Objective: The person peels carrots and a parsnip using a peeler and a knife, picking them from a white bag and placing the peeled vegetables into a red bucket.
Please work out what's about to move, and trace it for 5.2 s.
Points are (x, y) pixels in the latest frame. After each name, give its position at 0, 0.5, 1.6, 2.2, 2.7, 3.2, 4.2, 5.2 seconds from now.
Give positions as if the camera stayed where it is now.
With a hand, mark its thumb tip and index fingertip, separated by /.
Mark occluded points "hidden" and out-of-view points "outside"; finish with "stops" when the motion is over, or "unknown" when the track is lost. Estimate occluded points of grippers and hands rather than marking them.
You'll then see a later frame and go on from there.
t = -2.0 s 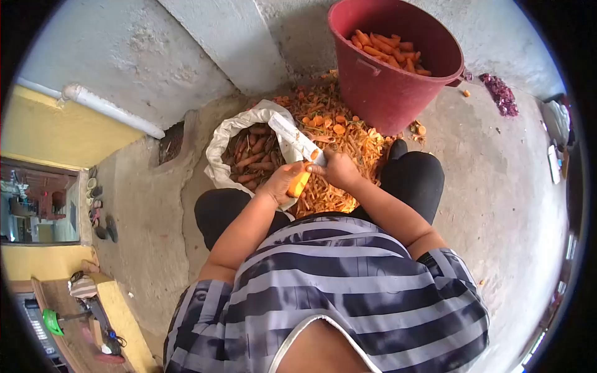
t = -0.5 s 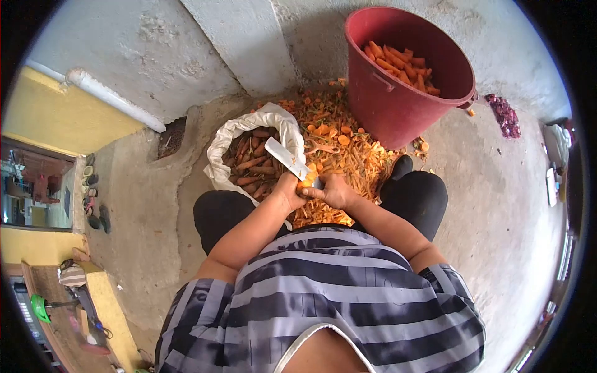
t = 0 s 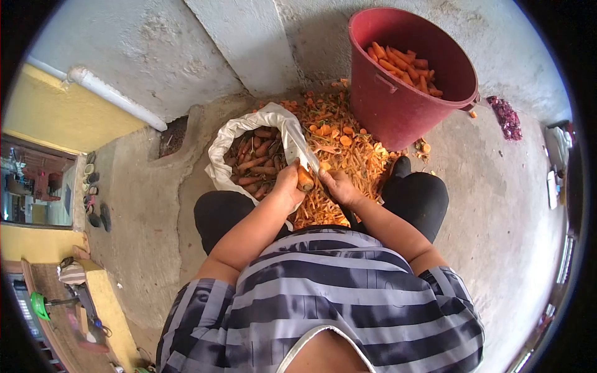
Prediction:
large knife with black handle: (319, 173) (316, 166) (328, 161) (325, 162) (307, 158) (341, 144) stops
orange Y-shaped peeler: (324, 147) (324, 147) (324, 147) (324, 147) (324, 147) (324, 147) (275, 154) (359, 140)
short thick carrot: (304, 178) (305, 179) (316, 171) (316, 173) (309, 171) (292, 166) (291, 186) (348, 87)
left hand: (300, 160)/(309, 159) (305, 164)/(315, 161) (321, 182)/(313, 167) (322, 183)/(316, 174) (316, 182)/(308, 178) (302, 174)/(295, 171) (297, 198)/(290, 184) (356, 97)/(352, 95)
right hand: (316, 175)/(322, 185) (308, 194)/(329, 171) (323, 175)/(327, 168) (319, 176)/(333, 169) (313, 158)/(322, 169) (336, 142)/(343, 141) (302, 168)/(312, 161) (378, 143)/(387, 146)

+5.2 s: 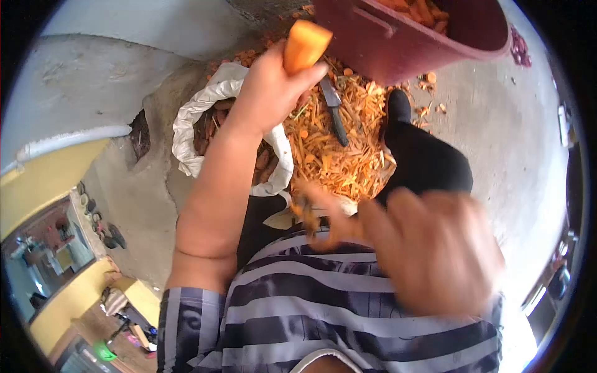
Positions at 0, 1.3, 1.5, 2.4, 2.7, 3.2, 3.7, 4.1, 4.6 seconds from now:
orange Y-shaped peeler: (338, 222) (291, 120) (278, 113) (322, 145) (277, 223) (289, 189) (292, 178) (341, 124) (334, 128)
medium carrot: hidden hidden (236, 141) (267, 244) (259, 244) (263, 230) (265, 224) (265, 217) (266, 222)
left hand: (323, 70)/(316, 62) (236, 139)/(239, 139) (235, 139)/(241, 139) (260, 230)/(278, 233) (250, 225)/(266, 219) (255, 213)/(275, 214) (260, 206)/(274, 215) (255, 203)/(274, 206) (259, 207)/(275, 211)
right hand: (378, 223)/(395, 227) (296, 125)/(296, 117) (283, 118)/(287, 113) (328, 118)/(343, 118) (262, 205)/(280, 193) (285, 167)/(301, 167) (283, 158)/(299, 152) (349, 100)/(360, 108) (335, 104)/(349, 107)

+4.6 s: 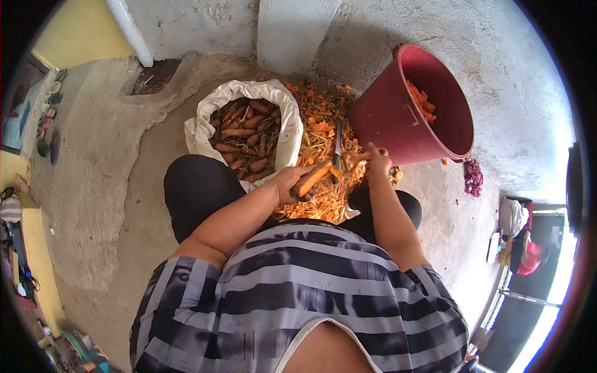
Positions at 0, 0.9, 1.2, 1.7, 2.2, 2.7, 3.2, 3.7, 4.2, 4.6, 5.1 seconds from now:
orange Y-shaped peeler: (359, 157) (326, 167) (353, 156) (364, 157) (337, 164) (338, 169) (326, 167) (322, 154) (364, 147) (345, 140) (326, 154)
medium carrot: (312, 179) (305, 183) (309, 179) (309, 178) (309, 183) (304, 168) (303, 161) (318, 135) (318, 147) (312, 160) (308, 153)
left hand: (311, 167)/(319, 176) (313, 166)/(321, 175) (313, 166)/(318, 174) (314, 165)/(324, 173) (315, 172)/(321, 172) (294, 140)/(295, 144) (309, 149)/(310, 152) (313, 167)/(310, 156) (311, 142)/(318, 153) (315, 151)/(322, 161) (314, 144)/(322, 149)
right hand: (370, 143)/(375, 149) (336, 147)/(338, 150) (367, 142)/(369, 148) (376, 143)/(379, 149) (345, 144)/(347, 147) (335, 171)/(337, 167) (306, 169)/(307, 167) (322, 159)/(321, 156) (377, 125)/(376, 129) (352, 120)/(353, 124) (334, 125)/(335, 130)

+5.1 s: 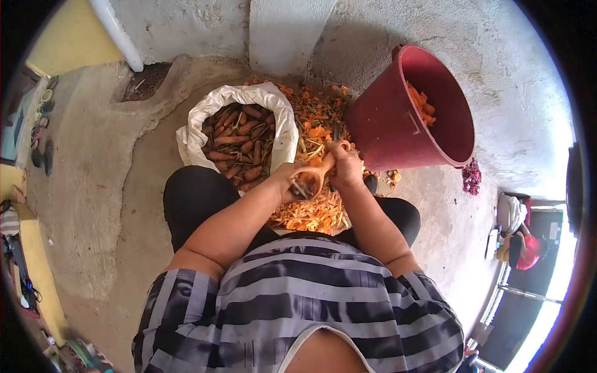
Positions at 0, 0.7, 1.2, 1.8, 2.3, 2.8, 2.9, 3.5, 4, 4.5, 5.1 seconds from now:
large knife with black handle: (336, 137) (336, 137) (336, 137) (336, 137) (336, 137) (337, 151) (338, 150) (353, 153) (352, 135) (346, 128) (345, 134)
orange Y-shaped peeler: (323, 168) (340, 145) (348, 144) (351, 145) (341, 149) (336, 136) stops
medium carrot: (304, 185) (311, 173) (312, 175) (315, 172) (317, 162) (318, 139) (315, 142) (341, 136) (358, 117) (357, 109) (356, 117)
left hand: (310, 160)/(319, 165) (308, 160)/(316, 168) (312, 162)/(318, 170) (313, 162)/(319, 171) (309, 165)/(308, 161) (314, 166)/(306, 163) (309, 166)/(304, 161) (328, 150)/(329, 144) (331, 145)/(332, 132) (333, 142)/(335, 129) (331, 146)/(332, 133)
right hand: (332, 140)/(332, 144) (349, 127)/(351, 131) (358, 129)/(361, 134) (360, 130)/(360, 133) (347, 133)/(350, 138) (327, 173)/(335, 157) (326, 170)/(339, 154) (365, 161)/(355, 159) (354, 135)/(348, 136) (344, 137)/(339, 138) (335, 145)/(341, 143)

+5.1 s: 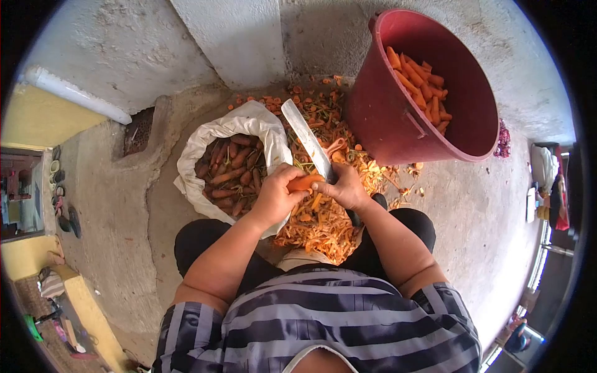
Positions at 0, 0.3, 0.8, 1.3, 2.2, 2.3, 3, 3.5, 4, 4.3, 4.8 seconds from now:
large knife with black handle: (325, 168) (317, 171) (307, 181) (304, 184) (326, 171) (327, 175) (359, 184) (348, 180) (339, 165) (335, 166) (341, 174)
orange Y-shaped peeler: (334, 147) (334, 147) (334, 147) (334, 147) (334, 147) (334, 147) (334, 147) (334, 147) (334, 147) (334, 147) (318, 153)
medium carrot: (303, 184) (297, 181) (292, 191) (294, 194) (306, 177) (306, 179) (362, 133) hidden hidden hidden hidden
left hand: (306, 194)/(304, 177) (304, 187)/(298, 176) (291, 165)/(301, 165) (286, 165)/(298, 166) (313, 185)/(299, 182) (312, 186)/(298, 183) (363, 134)/(364, 124) (225, 136)/(227, 138) (234, 182)/(230, 182) (231, 180)/(229, 180) (253, 178)/(255, 177)
right hand: (312, 189)/(325, 176) (309, 185)/(323, 181) (296, 214)/(318, 184) (294, 208)/(318, 186) (320, 168)/(322, 187) (320, 169)/(321, 190) (354, 164)/(350, 187) (346, 164)/(346, 184) (330, 175)/(340, 175) (333, 168)/(344, 160) (322, 166)/(315, 159)

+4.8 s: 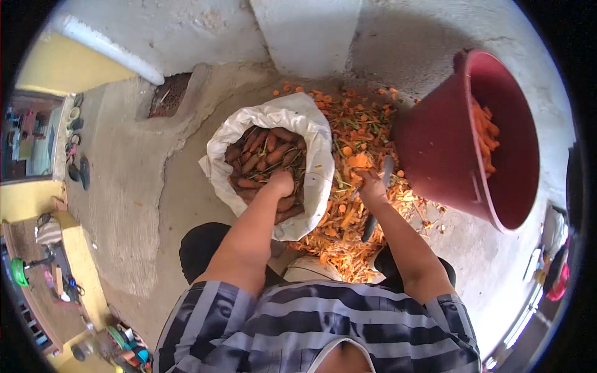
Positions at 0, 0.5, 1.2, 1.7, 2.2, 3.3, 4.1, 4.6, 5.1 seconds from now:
orange Y-shaped peeler: (364, 174) (390, 232) (411, 201) (432, 176) (434, 180) (422, 181) (425, 178) (431, 210) (402, 279)
long tapered carrot: hidden (356, 238) (364, 200) (373, 216) (367, 221) (359, 223) (360, 225) (356, 279) (351, 312)
left hand: (289, 182)/(290, 181) (369, 229)/(372, 238) (359, 188)/(371, 192) (369, 209)/(379, 210) (365, 207)/(382, 213) (358, 209)/(370, 218) (354, 206)/(371, 219) (357, 267)/(369, 272) (358, 301)/(369, 306)
right hand: (366, 190)/(361, 180) (381, 269)/(377, 250) (439, 189)/(433, 183) (450, 174)/(450, 173) (464, 178)/(458, 179) (445, 166)/(445, 171) (451, 168)/(449, 177) (461, 205)/(456, 209) (432, 264)/(427, 265)

